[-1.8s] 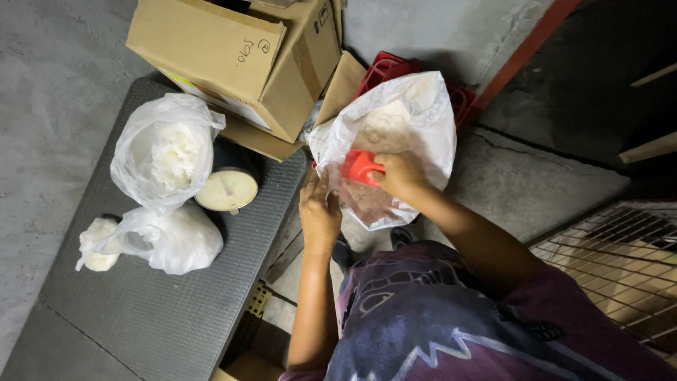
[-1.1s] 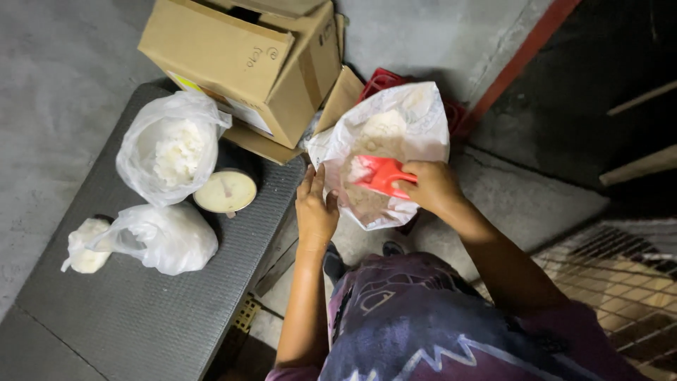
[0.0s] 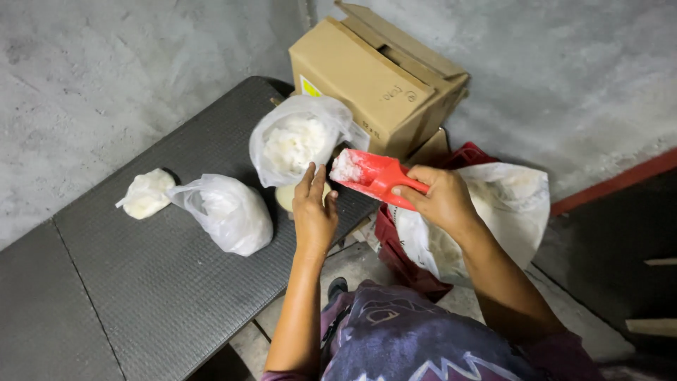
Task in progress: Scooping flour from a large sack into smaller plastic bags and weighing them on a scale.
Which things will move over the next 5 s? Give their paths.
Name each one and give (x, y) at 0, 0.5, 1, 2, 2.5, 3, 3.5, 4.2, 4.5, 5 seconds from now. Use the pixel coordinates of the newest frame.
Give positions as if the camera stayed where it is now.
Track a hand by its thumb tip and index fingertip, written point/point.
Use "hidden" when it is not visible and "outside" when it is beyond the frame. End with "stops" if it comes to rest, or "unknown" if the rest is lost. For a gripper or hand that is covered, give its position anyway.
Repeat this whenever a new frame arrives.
red plastic scoop: (376, 177) (292, 150) (266, 138) (281, 136) (306, 150) (422, 183) (521, 227) (471, 242) (469, 240) (468, 227)
left hand: (331, 192)/(321, 165) (262, 189)/(244, 163) (254, 186)/(235, 164) (273, 188)/(277, 178) (303, 196)/(303, 182) (389, 220)/(395, 199) (448, 254)/(455, 225) (445, 254)/(447, 229) stops
right hand: (396, 190)/(407, 182) (304, 160)/(309, 146) (269, 149)/(277, 142) (291, 147)/(297, 132) (318, 162)/(326, 147) (440, 203)/(450, 202) (537, 247)/(552, 245) (480, 250)/(485, 245) (478, 250)/(482, 241) (476, 239)/(482, 233)

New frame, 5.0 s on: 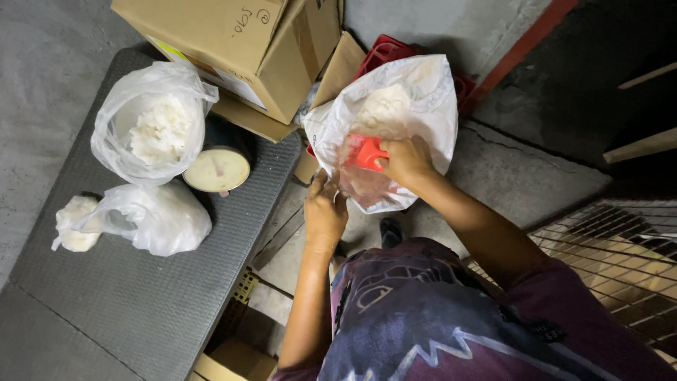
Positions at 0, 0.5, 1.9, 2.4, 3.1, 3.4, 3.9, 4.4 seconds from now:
red plastic scoop: (367, 153) (366, 160) (385, 153) (372, 135) (179, 165) (130, 163) (105, 154) (104, 151)
left hand: (342, 193)/(337, 172) (340, 193)/(336, 172) (332, 179)/(322, 152) (292, 153)/(274, 124) (156, 207)/(126, 187) (124, 220)/(85, 204) (123, 220)/(96, 206) (112, 220)/(82, 204)
right hand: (378, 162)/(383, 154) (379, 171)/(384, 160) (402, 163)/(412, 154) (397, 151)/(407, 146) (198, 170)/(208, 153) (146, 170)/(142, 150) (121, 157)/(132, 160) (123, 164)/(125, 149)

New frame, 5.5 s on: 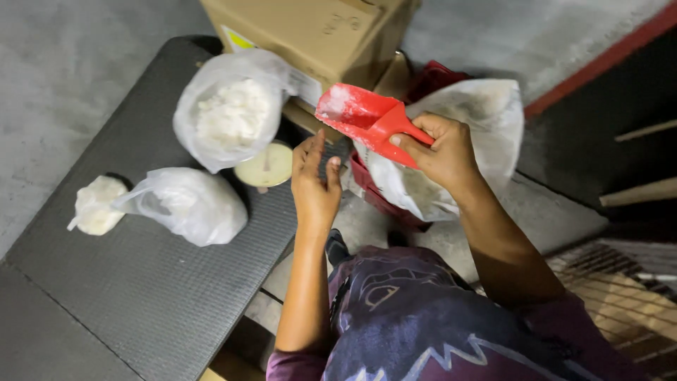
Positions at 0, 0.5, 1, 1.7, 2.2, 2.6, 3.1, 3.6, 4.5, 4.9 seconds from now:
red plastic scoop: (372, 123) (470, 139) (455, 151) (453, 122) (453, 138) (468, 152) (435, 186) (458, 165) (435, 144) (453, 140)
left hand: (334, 158)/(321, 130) (406, 172)/(404, 143) (399, 179)/(400, 155) (396, 175)/(395, 155) (401, 178)/(400, 154) (403, 178)/(399, 153) (405, 175)/(399, 152) (403, 174)/(391, 189) (408, 175)/(396, 189) (405, 172)/(393, 176)
right hand: (395, 137)/(410, 139) (491, 156)/(504, 158) (465, 159)/(465, 158) (455, 146)/(457, 140) (440, 168)/(442, 165) (442, 176)/(444, 173) (435, 182)/(440, 173) (470, 168)/(477, 158) (442, 153)/(446, 140) (472, 149)/(477, 141)

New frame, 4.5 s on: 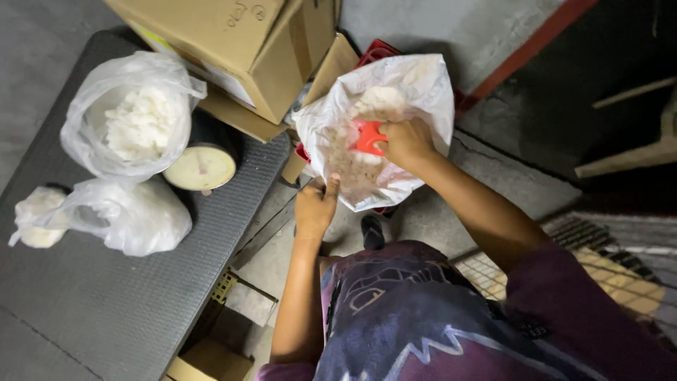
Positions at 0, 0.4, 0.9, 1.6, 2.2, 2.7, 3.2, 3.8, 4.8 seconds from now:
red plastic scoop: (369, 138) (382, 133) (366, 156) (189, 164) (105, 151) (77, 131) (91, 133) (224, 125) (382, 136)
left hand: (336, 175)/(330, 189) (326, 174)/(318, 178) (288, 182)/(282, 176) (123, 209)/(108, 202) (102, 202)/(71, 186) (103, 196)/(66, 180) (88, 200)/(48, 186) (176, 171)/(140, 149) (321, 174)/(310, 145)
right hand: (376, 146)/(380, 132) (401, 140)/(407, 132) (403, 156)/(405, 149) (206, 164)/(220, 152) (120, 163)/(116, 139) (108, 154)/(121, 156) (118, 142)/(114, 127) (248, 135)/(265, 128) (396, 143)/(399, 127)

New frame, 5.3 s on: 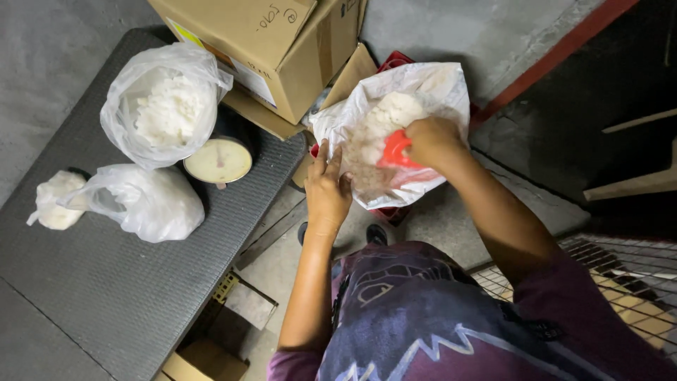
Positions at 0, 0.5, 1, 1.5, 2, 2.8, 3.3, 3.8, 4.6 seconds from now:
red plastic scoop: (398, 150) (389, 153) (378, 154) (400, 151) (325, 134) (157, 138) (120, 133) (123, 143) (117, 130)
left hand: (349, 177)/(339, 147) (350, 179)/(340, 147) (349, 180)/(340, 149) (332, 168)/(319, 140) (259, 166)/(234, 141) (128, 191)/(94, 173) (125, 189)/(91, 172) (117, 188)/(85, 170) (95, 191)/(55, 173)
right hand: (409, 151)/(414, 144) (399, 162)/(404, 150) (388, 163)/(395, 150) (423, 159)/(432, 147) (347, 146)/(361, 132) (175, 146)/(175, 123) (134, 142)/(135, 126) (134, 137)/(147, 137) (138, 137)/(137, 125)

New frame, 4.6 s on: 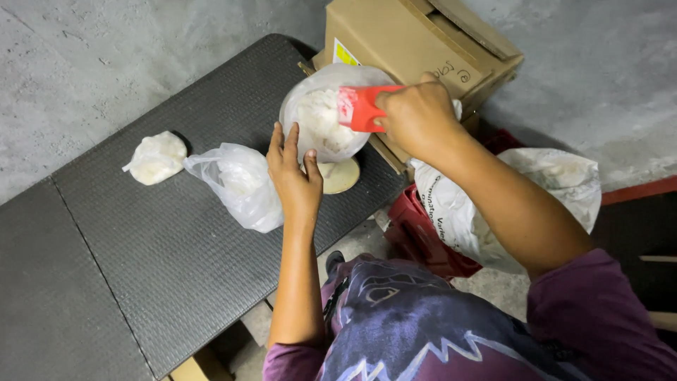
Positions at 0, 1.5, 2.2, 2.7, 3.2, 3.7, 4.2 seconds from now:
red plastic scoop: (366, 108) (536, 192) (520, 195) (573, 210) (531, 181) (436, 154) (366, 112)
left hand: (310, 152)/(294, 125) (491, 208)/(498, 181) (494, 204)/(500, 180) (508, 187)/(514, 159) (474, 179)/(473, 152) (374, 172)/(366, 144) (326, 161)/(319, 136)
right hand: (381, 121)/(385, 111) (542, 202)/(548, 195) (528, 207)/(534, 192) (595, 226)/(603, 222) (556, 196)/(562, 188) (458, 167)/(469, 158) (379, 124)/(377, 122)

